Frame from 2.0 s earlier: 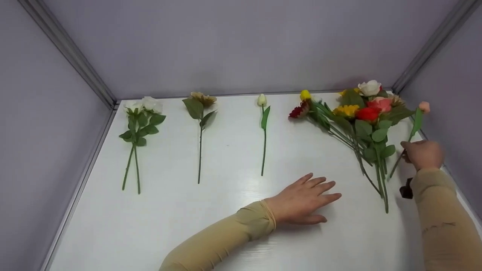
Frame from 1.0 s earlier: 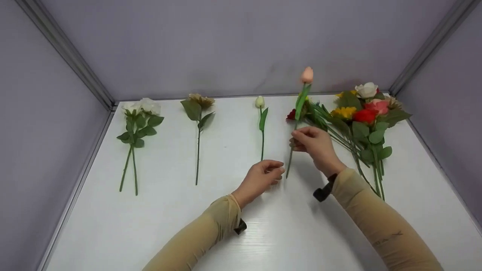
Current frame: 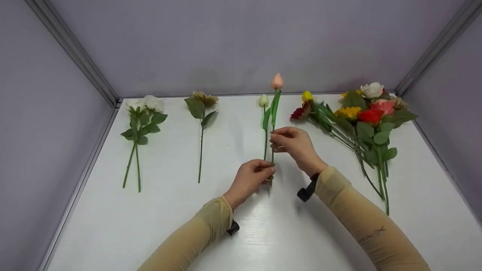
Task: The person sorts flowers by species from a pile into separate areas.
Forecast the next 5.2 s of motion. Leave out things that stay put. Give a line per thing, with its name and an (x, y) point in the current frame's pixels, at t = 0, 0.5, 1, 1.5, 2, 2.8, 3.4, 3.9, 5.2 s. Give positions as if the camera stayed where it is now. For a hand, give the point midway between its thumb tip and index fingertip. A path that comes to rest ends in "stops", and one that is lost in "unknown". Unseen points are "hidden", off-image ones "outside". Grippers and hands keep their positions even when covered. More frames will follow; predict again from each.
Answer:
pink tulip: (273, 126) (260, 123) (258, 131) stops
red rose: (379, 148) (379, 148) (379, 148) (379, 148) (379, 148) (379, 149) (378, 149) (387, 140) (274, 128)
left hand: (274, 166) (264, 153) (261, 153) (261, 154) (266, 148) (328, 193) (337, 214) (331, 207) (274, 172)
right hand: (271, 134) (274, 131) (278, 142) (280, 145) (307, 137) (378, 159) (377, 167) (384, 157) (272, 141)

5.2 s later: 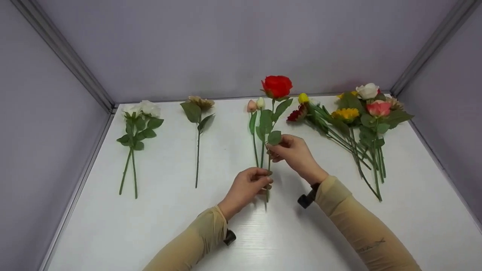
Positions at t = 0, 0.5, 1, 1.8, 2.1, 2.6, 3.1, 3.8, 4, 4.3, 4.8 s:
red rose: (270, 132) (266, 135) (264, 136) (143, 136) (140, 140) stops
left hand: (271, 175) (269, 177) (264, 174) (156, 165) (153, 166) (154, 166) (180, 147) (275, 173) unknown
right hand: (269, 144) (266, 147) (263, 147) (212, 161) (202, 168) (212, 168) (248, 145) (334, 128) (350, 133) (360, 145) (354, 150)

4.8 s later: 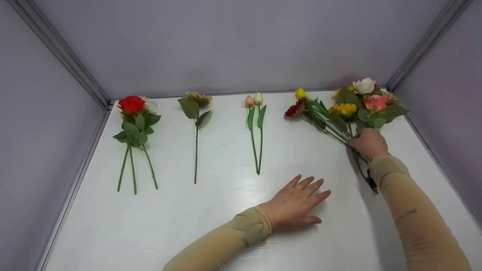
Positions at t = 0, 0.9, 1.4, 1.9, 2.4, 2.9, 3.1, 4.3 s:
yellow sunflower with curved stem: (352, 142) (352, 139) (333, 126) (288, 125) (276, 128) (276, 130) (269, 130) (199, 135)
right hand: (351, 144) (348, 143) (328, 127) (285, 130) (273, 134) (270, 138) (265, 138) (239, 148)

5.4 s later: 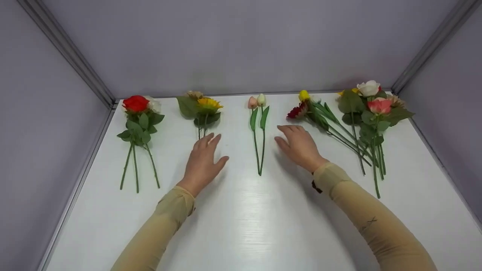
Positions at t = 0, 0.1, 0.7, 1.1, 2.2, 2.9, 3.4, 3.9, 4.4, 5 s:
yellow sunflower with straight stem: (353, 125) (353, 125) (353, 125) (354, 126) (339, 114) (294, 126) (280, 134) (283, 137) (269, 139) (205, 131)
left hand: (225, 145) (239, 149) (315, 194) (325, 206) (311, 182) (288, 173) (279, 180) (279, 181) (269, 164) (215, 150)
right hand: (278, 132) (291, 128) (360, 138) (358, 140) (337, 128) (291, 145) (280, 146) (282, 140) (267, 142) (240, 144)

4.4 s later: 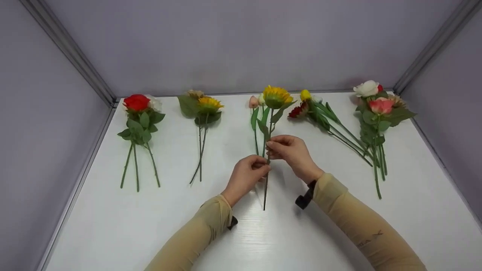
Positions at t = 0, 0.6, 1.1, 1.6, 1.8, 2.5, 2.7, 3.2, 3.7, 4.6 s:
yellow sunflower with straight stem: (270, 138) (206, 130) (187, 135) (192, 135) stops
left hand: (270, 164) (215, 150) (196, 149) (200, 148) (200, 148) (200, 148) (200, 148) (198, 144) (252, 150) (333, 209)
right hand: (268, 141) (240, 143) (235, 150) (242, 150) (246, 149) (275, 139) (276, 139) (280, 139) (327, 129) (376, 149)

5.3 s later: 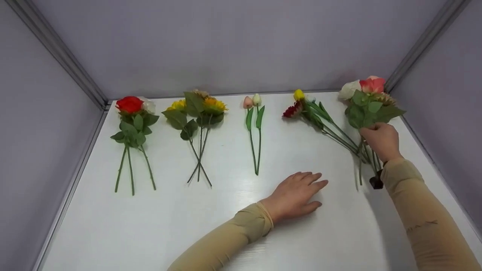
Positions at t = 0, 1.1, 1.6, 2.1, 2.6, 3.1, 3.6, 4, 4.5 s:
pink rose: (364, 123) (267, 129) (265, 130) (241, 129) (140, 121) (107, 136) (125, 141) stops
left hand: (322, 190) (270, 167) (265, 164) (238, 158) (140, 147) (119, 158) (130, 162) (131, 165) (129, 160)
right hand: (361, 132) (267, 137) (264, 140) (249, 142) (225, 153) (219, 163) (223, 164) (223, 166) unknown

